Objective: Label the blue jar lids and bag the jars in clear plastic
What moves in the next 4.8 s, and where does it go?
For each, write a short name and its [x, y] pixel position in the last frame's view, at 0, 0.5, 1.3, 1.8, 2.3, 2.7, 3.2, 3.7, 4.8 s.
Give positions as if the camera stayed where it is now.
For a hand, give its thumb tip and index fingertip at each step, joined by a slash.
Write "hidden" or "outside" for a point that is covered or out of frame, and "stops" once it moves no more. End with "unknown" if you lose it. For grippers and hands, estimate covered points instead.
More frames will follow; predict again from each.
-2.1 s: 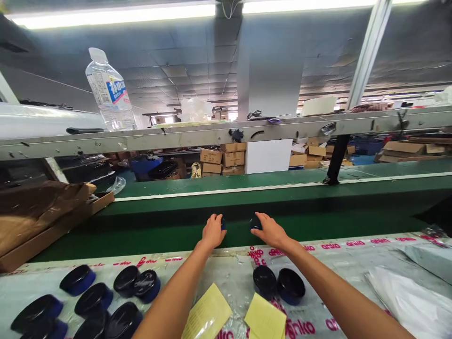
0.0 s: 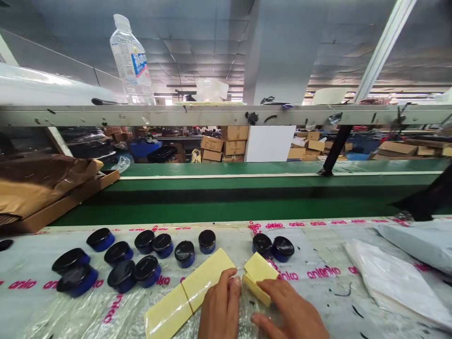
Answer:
yellow label backing sheet: [259, 278] [250, 302] [246, 324] [247, 328] [241, 321] [240, 300] [238, 304] stops
left hand: [235, 279]/[238, 272] [245, 275]/[235, 256] [259, 302]/[243, 268] [260, 308]/[249, 274] [248, 295]/[248, 278] [235, 268]/[241, 250] [240, 257]/[241, 267] [224, 256]/[228, 269] [214, 266]/[222, 267]

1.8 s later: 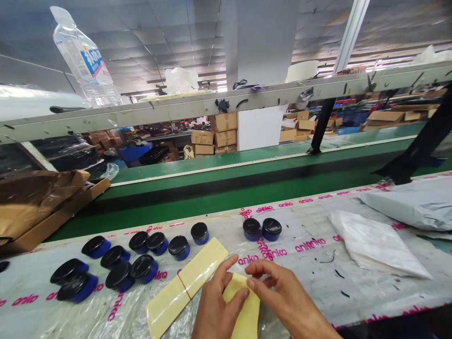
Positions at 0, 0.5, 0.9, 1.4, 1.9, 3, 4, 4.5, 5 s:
yellow label backing sheet: [244, 305] [239, 300] [237, 282] [231, 283] stops
left hand: [246, 286]/[238, 258] [237, 277]/[237, 262] [225, 254]/[229, 237] [224, 245]/[227, 253] [209, 245]/[216, 257] [200, 256]/[210, 256] [200, 242]/[194, 214] [203, 244]/[196, 215] [205, 243]/[196, 215]
right hand: [250, 280]/[245, 274] [259, 256]/[257, 259] [256, 239]/[247, 238] [232, 242]/[226, 247] [221, 244]/[218, 248] [213, 251]/[214, 259] [209, 229]/[207, 230] [208, 236]/[204, 236] [208, 239]/[203, 238]

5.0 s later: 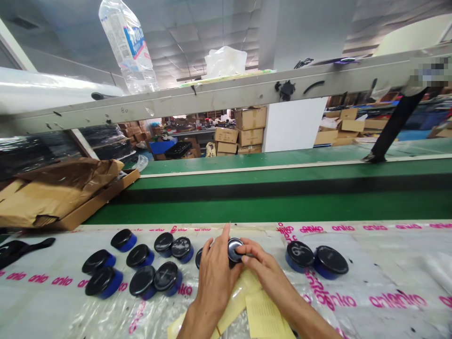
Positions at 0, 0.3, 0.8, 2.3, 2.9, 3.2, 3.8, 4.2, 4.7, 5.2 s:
left hand: [236, 260]/[230, 224] [236, 261]/[230, 224] [235, 261]/[230, 224] [233, 262]/[228, 228] [233, 263]/[229, 229] [235, 263]/[229, 228] [229, 252]/[231, 228] stops
right hand: [244, 259]/[236, 254] [244, 259]/[236, 254] [245, 259]/[237, 254] [245, 260]/[237, 255] [246, 260]/[237, 254] [247, 259]/[237, 255] [247, 260]/[237, 256] [247, 259]/[236, 255] [248, 256]/[238, 251] [252, 260]/[245, 244]

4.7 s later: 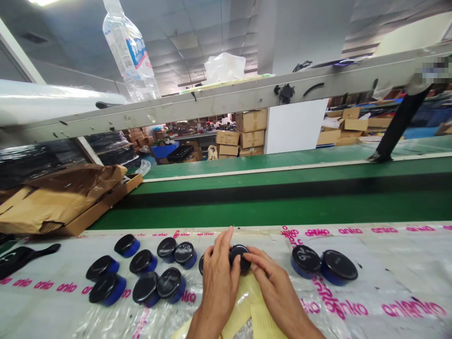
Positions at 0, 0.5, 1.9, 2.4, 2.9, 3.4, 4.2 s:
blue jar with black lid: [239, 259] [239, 259] [229, 248] stops
left hand: [234, 255]/[233, 230] [233, 255]/[232, 231] [188, 244]/[180, 230] [210, 267]/[220, 260] [216, 295]/[230, 283] [219, 300]/[233, 284] [228, 265]/[223, 234]
right hand: [253, 262]/[242, 256] [257, 265]/[249, 249] [230, 256]/[226, 232] [232, 258]/[229, 246] [230, 278]/[235, 288] [232, 283]/[235, 291] [266, 269]/[259, 264]

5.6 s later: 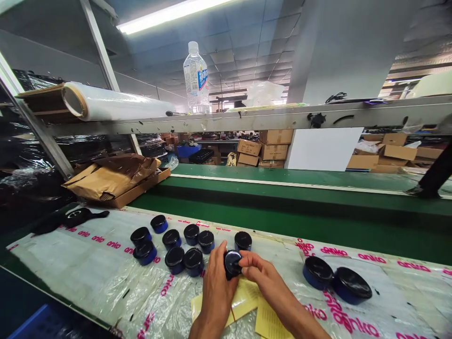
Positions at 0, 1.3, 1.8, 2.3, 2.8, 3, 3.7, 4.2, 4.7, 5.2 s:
left hand: [232, 270]/[226, 243] [234, 272]/[227, 240] [234, 272]/[228, 239] [234, 271]/[227, 239] [235, 268]/[227, 237] [236, 268]/[227, 237] [232, 257]/[225, 241] stops
right hand: [245, 270]/[241, 270] [244, 270]/[237, 262] stops

